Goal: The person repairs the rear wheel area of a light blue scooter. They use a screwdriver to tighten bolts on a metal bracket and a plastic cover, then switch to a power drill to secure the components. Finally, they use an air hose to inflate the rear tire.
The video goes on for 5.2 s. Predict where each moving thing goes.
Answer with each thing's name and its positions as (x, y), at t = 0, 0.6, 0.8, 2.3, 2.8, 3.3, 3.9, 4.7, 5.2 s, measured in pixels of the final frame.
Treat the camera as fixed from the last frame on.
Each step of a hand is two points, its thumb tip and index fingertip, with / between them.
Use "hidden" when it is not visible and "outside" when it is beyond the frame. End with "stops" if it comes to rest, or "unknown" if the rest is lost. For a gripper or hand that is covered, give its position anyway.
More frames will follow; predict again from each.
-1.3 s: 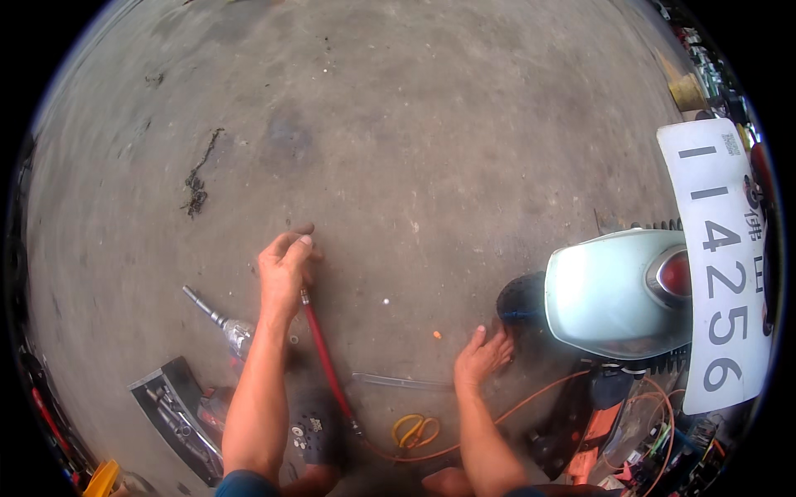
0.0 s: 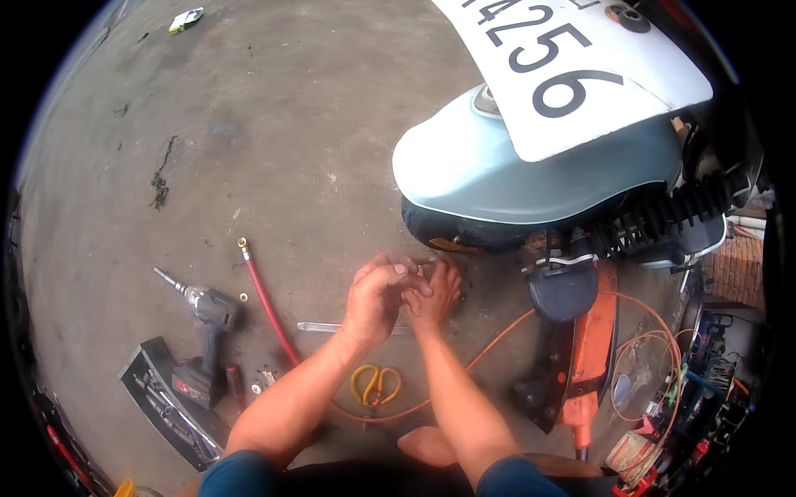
small orange valve cap: (367, 275) (367, 275) (367, 275) (442, 237) hidden hidden hidden hidden hidden
left hand: (394, 265)/(412, 265) (476, 306)/(472, 266) (487, 324)/(488, 280) (440, 240)/(443, 233) (451, 229)/(455, 235) (459, 223)/(458, 228) (466, 227)/(456, 229) (506, 230)/(499, 237) (477, 219)/(472, 228)
right hand: (415, 270)/(435, 259) (414, 274)/(430, 260) (408, 277)/(424, 262) (445, 260)/(441, 258) (441, 259)/(438, 256) (436, 257)/(435, 255) (435, 251)/(433, 251) (463, 264)/(463, 265) (451, 252)/(446, 248)

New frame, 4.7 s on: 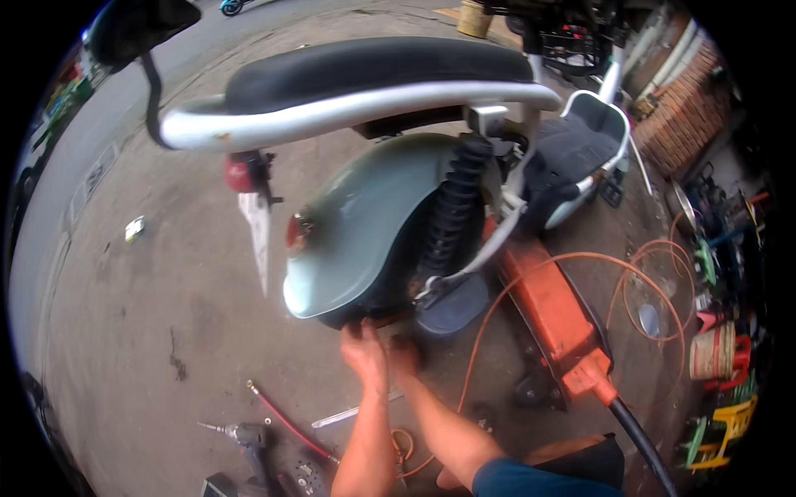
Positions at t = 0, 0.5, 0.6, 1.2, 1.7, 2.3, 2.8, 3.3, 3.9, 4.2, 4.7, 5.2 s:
left hand: (359, 316)/(362, 321) (333, 325)/(339, 330) (332, 326)/(339, 329) (324, 329)/(322, 335) (331, 334)/(327, 339) (298, 342)/(282, 316) (298, 341)/(290, 320) (305, 332)/(298, 313) (240, 404)/(231, 374) outside/(135, 495) outside/(618, 487) unknown
right hand: (381, 341)/(385, 340) (357, 343)/(356, 341) (357, 344)/(356, 342) (346, 349)/(347, 346) (349, 343)/(352, 340) (327, 343)/(331, 327) (323, 327)/(334, 322) (351, 346)/(361, 345) (432, 345)/(433, 357) (655, 408)/(639, 420) unknown

